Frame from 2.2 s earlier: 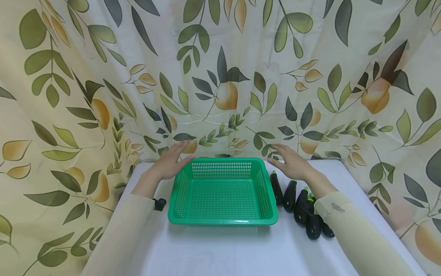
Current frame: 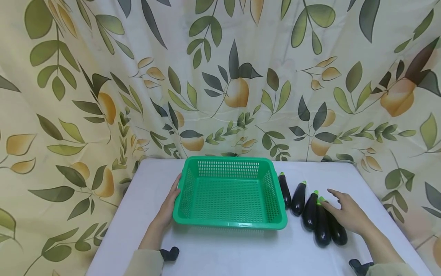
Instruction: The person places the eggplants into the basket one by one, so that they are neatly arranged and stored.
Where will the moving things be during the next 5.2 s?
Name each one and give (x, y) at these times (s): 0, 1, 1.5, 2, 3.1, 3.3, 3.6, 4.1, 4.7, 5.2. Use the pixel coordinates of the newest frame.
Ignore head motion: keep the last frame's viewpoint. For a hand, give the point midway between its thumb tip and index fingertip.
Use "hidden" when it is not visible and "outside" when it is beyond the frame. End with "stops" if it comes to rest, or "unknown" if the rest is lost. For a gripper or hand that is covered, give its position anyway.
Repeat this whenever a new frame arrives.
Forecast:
dark purple eggplant with green stem: (336, 227) (334, 225) (334, 226) (333, 223) (327, 206) (323, 203) (316, 199) (301, 191) (291, 187) (283, 186)
right hand: (331, 195) (338, 210) (336, 210) (338, 208) (331, 193) (327, 191) (319, 187) (305, 178) (296, 175) (288, 173)

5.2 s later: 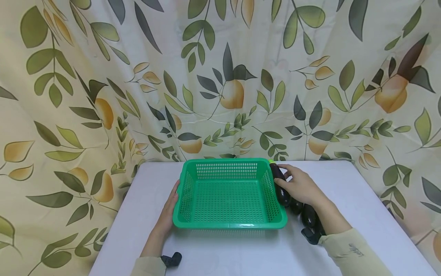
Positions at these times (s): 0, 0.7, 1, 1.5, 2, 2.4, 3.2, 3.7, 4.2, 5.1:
dark purple eggplant with green stem: (280, 186) (267, 184) (264, 185) (261, 187) (258, 189) (258, 190) (254, 200) stops
right hand: (285, 172) (271, 173) (269, 174) (266, 175) (260, 177) (260, 177) (260, 180) (262, 180) (279, 174) (313, 188)

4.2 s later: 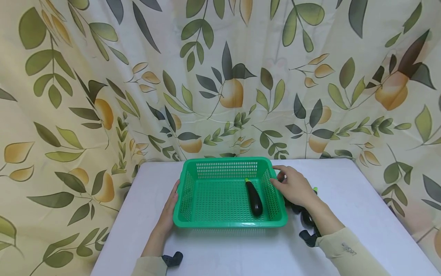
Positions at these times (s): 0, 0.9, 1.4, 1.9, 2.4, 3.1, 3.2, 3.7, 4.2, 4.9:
dark purple eggplant with green stem: (322, 218) (322, 218) (322, 218) (322, 218) (316, 221) (316, 221) (317, 221) (320, 220) (323, 218) (317, 209)
right hand: (279, 173) (313, 187) (326, 196) (330, 204) (329, 208) (329, 207) (330, 207) (333, 206) (336, 205) (332, 195)

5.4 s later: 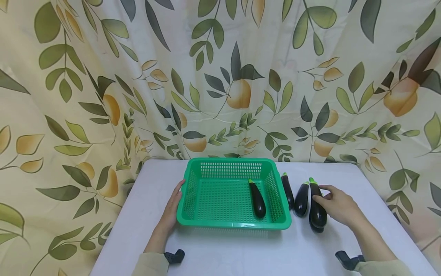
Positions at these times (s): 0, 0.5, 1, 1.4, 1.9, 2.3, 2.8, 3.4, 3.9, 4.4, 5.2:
dark purple eggplant with green stem: (317, 204) (303, 197) (288, 191) (278, 188) (268, 185) (261, 184) (254, 189) (251, 193) (249, 197) (246, 203) (248, 204)
right hand: (325, 191) (310, 184) (294, 177) (281, 172) (268, 172) (262, 173) (255, 178) (250, 183) (248, 186) (250, 190) (249, 186)

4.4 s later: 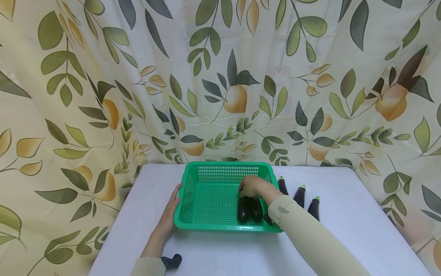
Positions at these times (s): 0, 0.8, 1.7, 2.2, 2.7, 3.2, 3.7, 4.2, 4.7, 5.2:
dark purple eggplant with green stem: (314, 209) (314, 209) (314, 209) (314, 209) (314, 209) (314, 209) (314, 209) (314, 209) (314, 209) (302, 203)
right hand: (246, 193) (246, 189) (257, 175) (270, 171) (279, 170) (290, 175) (305, 183) (316, 193) (318, 202) (319, 205)

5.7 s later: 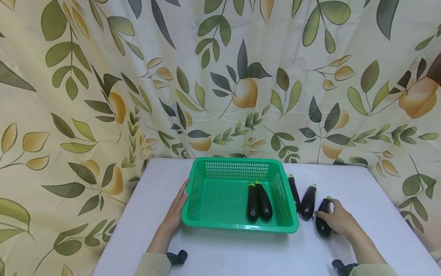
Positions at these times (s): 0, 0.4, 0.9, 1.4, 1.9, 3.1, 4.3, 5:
dark purple eggplant with green stem: (323, 218) (323, 217) (325, 215) (323, 207) (320, 201) (299, 189) (277, 186) (266, 186)
right hand: (330, 205) (330, 205) (333, 202) (331, 194) (327, 188) (302, 174) (278, 173) (268, 174)

